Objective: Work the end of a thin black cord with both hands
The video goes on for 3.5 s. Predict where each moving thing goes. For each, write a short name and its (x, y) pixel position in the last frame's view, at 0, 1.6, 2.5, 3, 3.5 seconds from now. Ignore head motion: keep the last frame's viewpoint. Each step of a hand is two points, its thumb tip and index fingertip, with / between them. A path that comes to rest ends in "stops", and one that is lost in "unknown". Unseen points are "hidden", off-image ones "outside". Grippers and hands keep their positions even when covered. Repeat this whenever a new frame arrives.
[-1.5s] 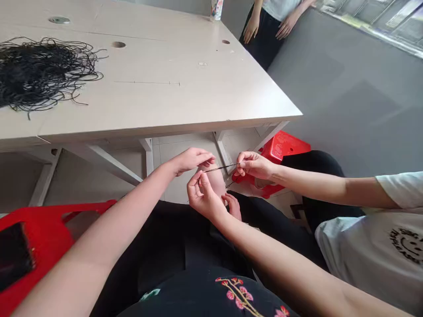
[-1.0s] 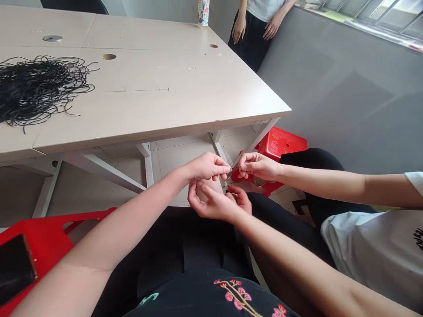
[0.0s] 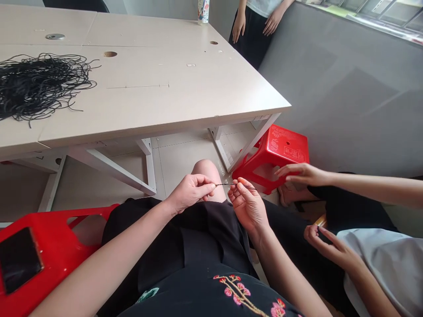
thin black cord: (223, 184) (147, 200) (158, 196) (168, 193) (160, 194)
red plastic stool: (278, 154) (275, 201) (250, 182) (237, 183) (251, 178)
left hand: (216, 187)/(216, 190) (94, 222)/(96, 219) (117, 214)/(119, 211) (132, 206)/(133, 205) (124, 203)/(127, 203)
right hand: (236, 186)/(239, 182) (253, 191)/(256, 186) (255, 194)/(240, 187) (237, 188)/(230, 177) (263, 172)/(247, 161)

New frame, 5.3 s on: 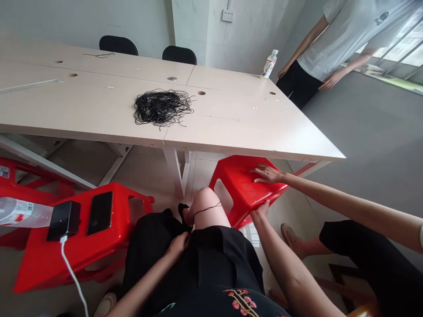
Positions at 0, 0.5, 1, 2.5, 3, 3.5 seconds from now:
thin black cord: (200, 210) (206, 210) (233, 217) (239, 220) (243, 221) (242, 225)
red plastic stool: (246, 185) (234, 189) (222, 193) stops
left hand: (190, 238)/(191, 243) (191, 236)/(192, 241) (201, 228)/(202, 232) (208, 236)/(207, 238) (207, 226)/(208, 227) (203, 213)/(205, 217)

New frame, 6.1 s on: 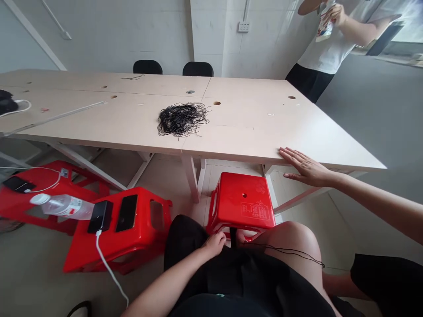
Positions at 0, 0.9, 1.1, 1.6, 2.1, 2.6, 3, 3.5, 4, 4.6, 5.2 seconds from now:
thin black cord: (281, 249) (155, 199) (159, 200) (164, 200) (165, 207) (173, 196) (170, 196) (255, 239) (336, 304) (281, 269) (285, 269)
left hand: (225, 237)/(227, 242) (140, 198)/(142, 195) (139, 191)/(140, 190) (147, 196)/(147, 196) (152, 199)/(153, 201) (166, 196)/(167, 197) (168, 192)/(167, 195) (255, 236)/(249, 237) (284, 288)/(279, 293) (274, 273)/(275, 269) (272, 268)/(273, 267)
right hand: (287, 175)/(282, 152) (284, 179)/(275, 168) (286, 176)/(280, 153) unknown

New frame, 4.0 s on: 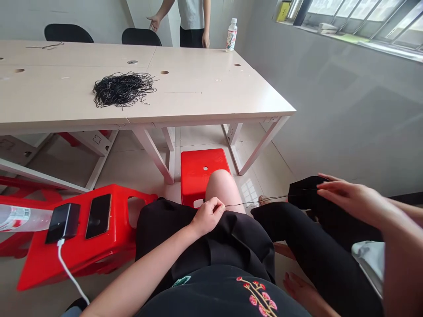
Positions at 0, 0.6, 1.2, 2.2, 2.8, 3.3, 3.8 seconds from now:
thin black cord: (254, 202) (224, 197) (228, 196) (229, 193) (231, 197) (231, 202) (225, 197)
left hand: (224, 206)/(223, 211) (219, 201)/(222, 200) (218, 198)/(220, 199) (222, 195)/(224, 189) (229, 200)/(229, 202) (231, 204)/(232, 208) (218, 202)/(221, 201)

